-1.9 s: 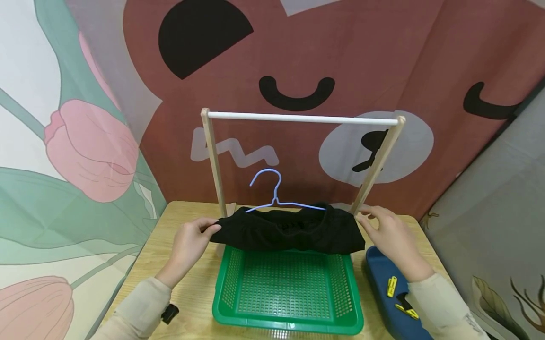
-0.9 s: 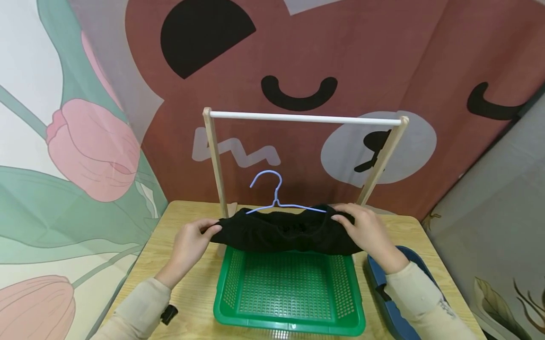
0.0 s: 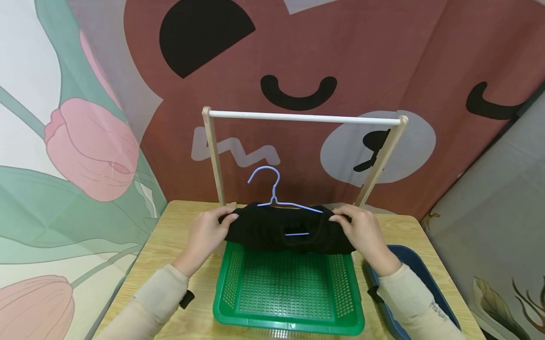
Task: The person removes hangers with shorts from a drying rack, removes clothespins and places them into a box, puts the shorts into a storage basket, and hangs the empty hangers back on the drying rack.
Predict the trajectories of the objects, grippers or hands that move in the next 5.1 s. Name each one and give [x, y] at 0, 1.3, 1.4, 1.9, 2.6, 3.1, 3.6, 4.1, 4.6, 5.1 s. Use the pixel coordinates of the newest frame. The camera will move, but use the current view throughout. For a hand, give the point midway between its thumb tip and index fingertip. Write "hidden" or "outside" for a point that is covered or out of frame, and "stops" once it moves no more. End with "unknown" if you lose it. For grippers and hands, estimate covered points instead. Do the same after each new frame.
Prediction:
light blue wire hanger: [273, 212] [273, 211] [273, 211] [267, 212] [261, 214] [261, 214] [261, 214] [260, 215] [261, 217] [265, 217]
right hand: [334, 217] [330, 214] [328, 215] [333, 215] [353, 218] [360, 222] [362, 228] [353, 236] [341, 249] [321, 270]

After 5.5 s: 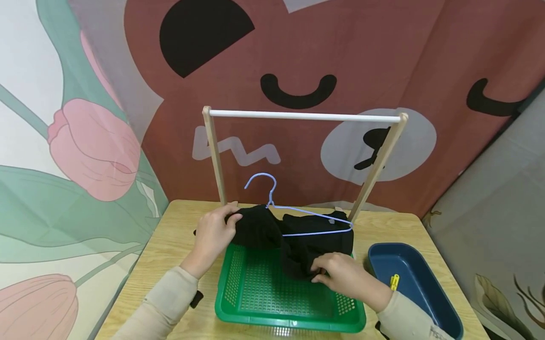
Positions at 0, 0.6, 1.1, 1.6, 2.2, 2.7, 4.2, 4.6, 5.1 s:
light blue wire hanger: [271, 218] [273, 218] [278, 220] [280, 222] [282, 224] [282, 224] [325, 225] [340, 230] [352, 233]
left hand: [243, 213] [245, 213] [250, 214] [251, 216] [252, 216] [252, 215] [240, 216] [240, 222] [242, 236]
right hand: [314, 280] [309, 281] [311, 262] [324, 231] [332, 221] [328, 222] [374, 223] [392, 228] [407, 232]

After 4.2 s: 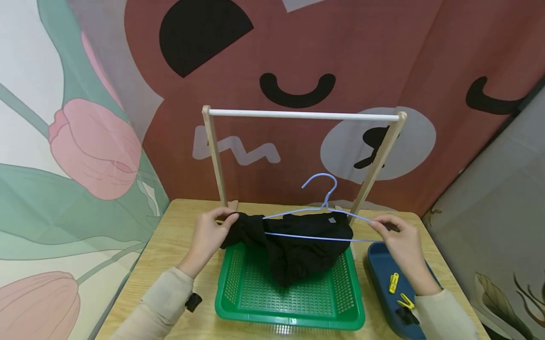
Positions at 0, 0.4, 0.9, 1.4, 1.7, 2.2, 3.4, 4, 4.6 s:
light blue wire hanger: [324, 224] [339, 229] [352, 232] [352, 232] [352, 234] [353, 232] [347, 233] [343, 230] [337, 221]
left hand: [240, 215] [240, 220] [242, 234] [255, 250] [258, 250] [253, 242] [219, 194] [216, 163] [218, 148]
right hand: [373, 222] [391, 226] [405, 231] [403, 234] [402, 236] [404, 236] [396, 235] [391, 232] [385, 223]

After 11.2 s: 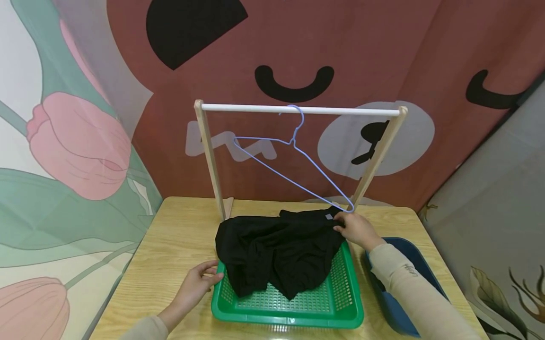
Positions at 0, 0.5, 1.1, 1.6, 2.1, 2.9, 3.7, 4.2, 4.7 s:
right hand: [337, 224] [339, 223] [322, 240] [304, 271] [301, 286] [286, 254] [276, 221] [287, 222] [286, 231]

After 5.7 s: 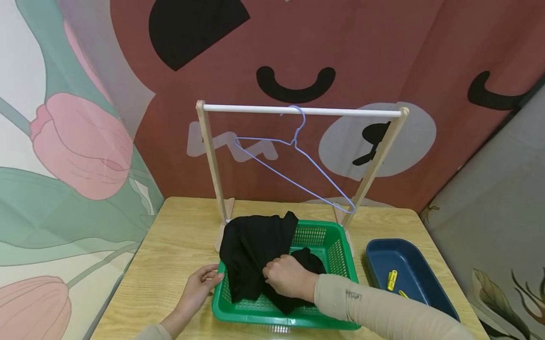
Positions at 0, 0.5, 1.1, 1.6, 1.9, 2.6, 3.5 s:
black shorts: [264, 259] [263, 259] [263, 261] [263, 263] [264, 261] [271, 267] [260, 266]
green plastic basket: [287, 277] [287, 277] [287, 277] [287, 277] [287, 277] [290, 287] [275, 263]
left hand: [223, 271] [223, 271] [223, 271] [223, 271] [224, 271] [227, 270] [211, 262]
right hand: [270, 282] [255, 266] [252, 221] [256, 221] [253, 224] [258, 218] [264, 277]

